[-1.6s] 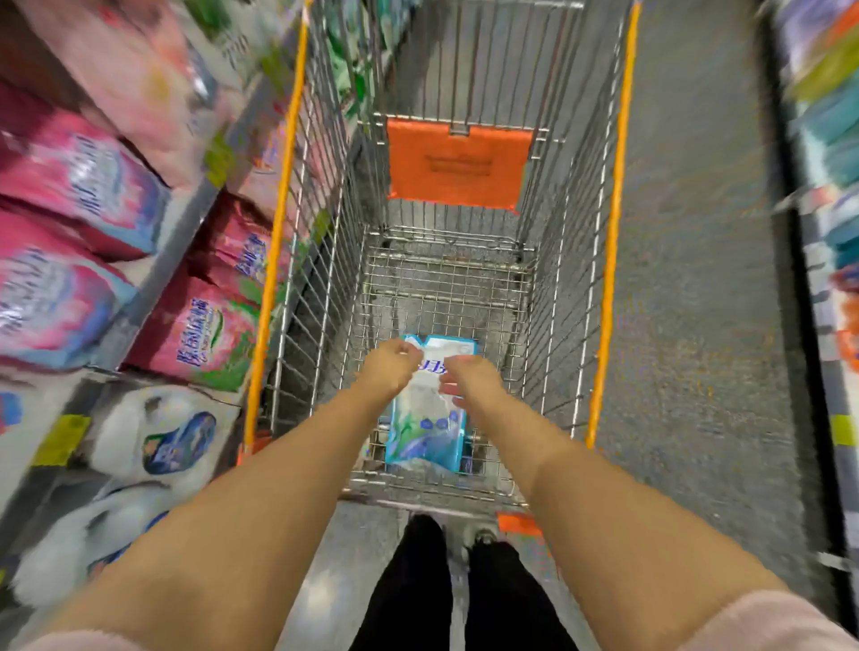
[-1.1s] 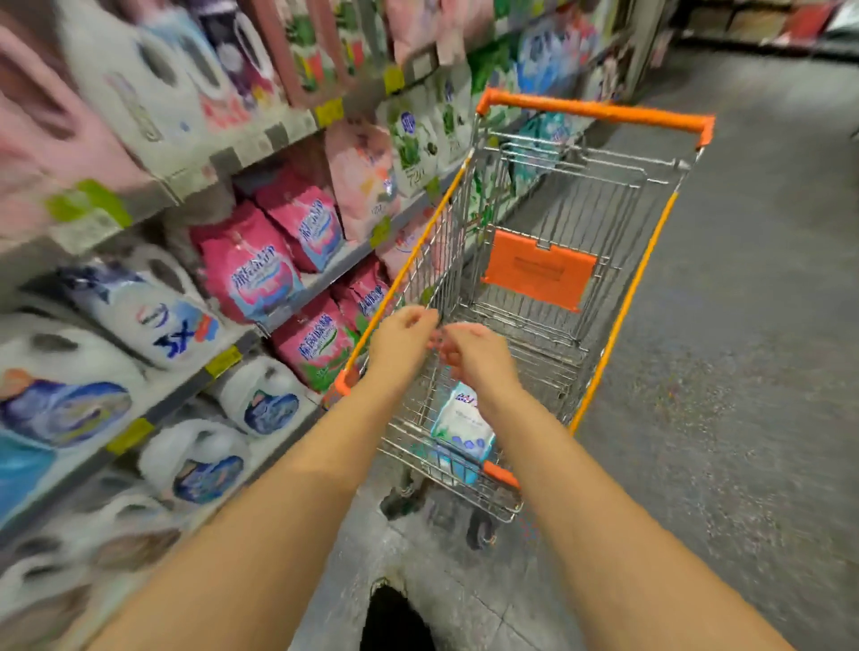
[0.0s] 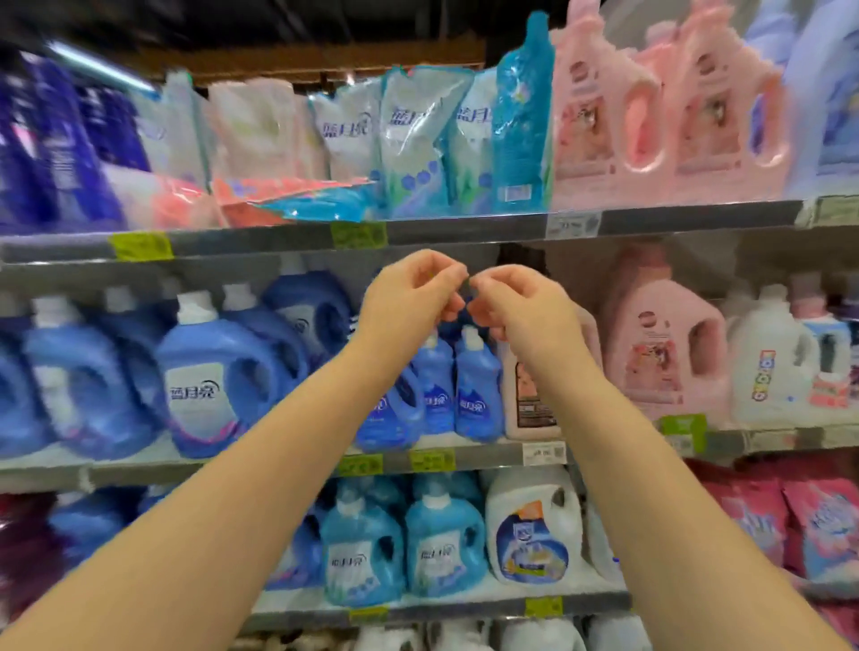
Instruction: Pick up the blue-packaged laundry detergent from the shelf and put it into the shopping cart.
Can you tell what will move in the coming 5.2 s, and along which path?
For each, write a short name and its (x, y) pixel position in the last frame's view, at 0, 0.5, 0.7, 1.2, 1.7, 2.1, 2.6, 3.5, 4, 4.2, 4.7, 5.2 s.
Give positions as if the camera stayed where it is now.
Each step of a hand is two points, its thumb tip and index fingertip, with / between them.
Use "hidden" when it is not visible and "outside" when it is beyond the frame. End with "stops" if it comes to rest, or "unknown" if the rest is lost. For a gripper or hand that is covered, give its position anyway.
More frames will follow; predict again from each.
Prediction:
blue and white detergent pouch: (319, 204) (319, 204) (319, 204) (305, 178) (289, 150) (275, 120) (277, 116) (361, 60) (450, 121) (572, 181) outside outside
left hand: (456, 269)/(465, 280) (341, 192)/(342, 196) (311, 174)/(309, 169) (331, 212)/(334, 201) (310, 141)/(311, 152) (285, 74)/(294, 90) (290, 112)/(253, 67) (383, 101)/(347, 59) (462, 151)/(439, 119) (566, 205)/(543, 182) outside outside
right hand: (474, 278)/(468, 287) (379, 187)/(377, 191) (365, 177)/(354, 166) (346, 214)/(330, 191) (327, 195)/(322, 163) (324, 175)/(342, 129) (331, 159)/(342, 145) (389, 81)/(408, 73) (469, 135)/(501, 129) (579, 197)/(604, 196) outside outside

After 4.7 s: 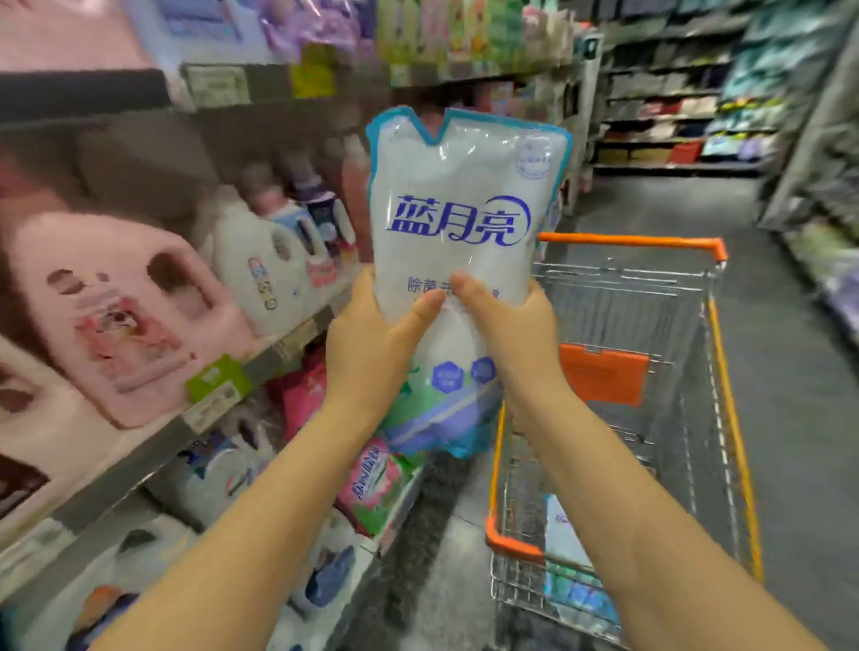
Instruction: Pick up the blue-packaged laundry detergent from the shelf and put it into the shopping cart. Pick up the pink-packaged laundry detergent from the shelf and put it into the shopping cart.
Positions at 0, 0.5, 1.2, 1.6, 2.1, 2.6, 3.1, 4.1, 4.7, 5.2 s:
blue and white detergent pouch: (454, 282) (624, 376) (550, 538) (536, 552) (536, 540) stops
left hand: (441, 289)/(410, 274) (612, 359)/(595, 351) (547, 502)/(542, 509) (529, 520)/(523, 526) (535, 521)/(523, 518) (554, 480)/(548, 475) (519, 398)/(513, 383) unknown
right hand: (445, 271)/(469, 268) (624, 347)/(636, 367) (558, 495)/(561, 517) (551, 535)/(554, 534) (551, 540)/(553, 532) (557, 485)/(562, 483) (527, 400)/(525, 388) unknown

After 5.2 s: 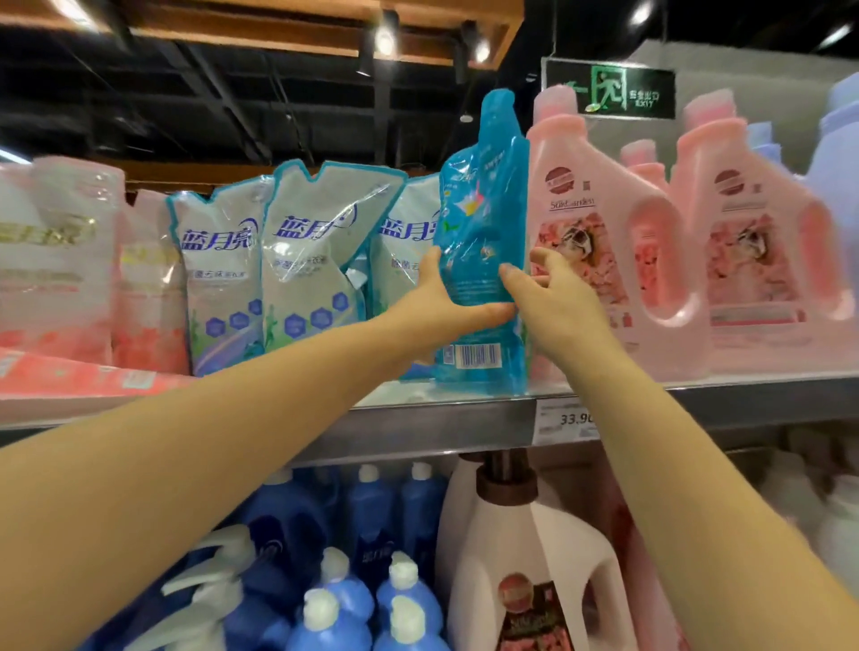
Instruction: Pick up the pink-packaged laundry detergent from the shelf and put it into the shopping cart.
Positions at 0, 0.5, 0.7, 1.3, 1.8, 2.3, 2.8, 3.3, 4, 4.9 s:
blue and white detergent pouch with green figure: (483, 248) (452, 250) (465, 236) (586, 218) hidden hidden hidden hidden hidden hidden
left hand: (518, 300)/(445, 241) (474, 291)/(444, 254) (470, 276)/(445, 237) (595, 276)/(563, 215) unknown
right hand: (502, 258)/(515, 244) (476, 248)/(467, 231) (463, 256)/(513, 208) (587, 222)/(594, 227) unknown

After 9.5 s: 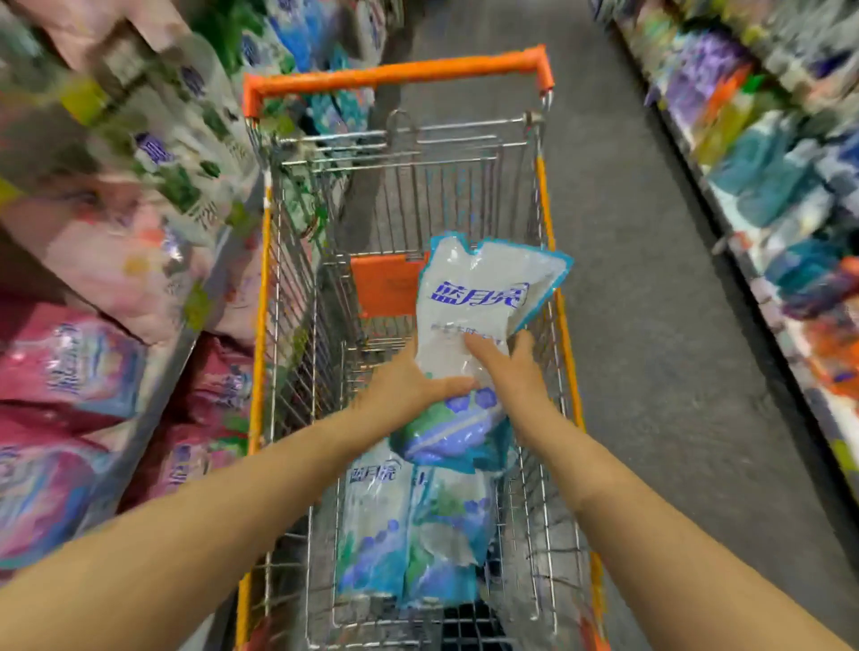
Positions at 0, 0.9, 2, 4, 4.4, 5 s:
blue and white detergent pouch: (470, 352) (405, 452) (349, 586) hidden hidden hidden
left hand: (489, 389)/(453, 342) (402, 450)/(384, 445) (248, 553)/(236, 520) unknown
right hand: (458, 337)/(489, 329) (411, 461)/(416, 444) (260, 525)/(272, 487) unknown

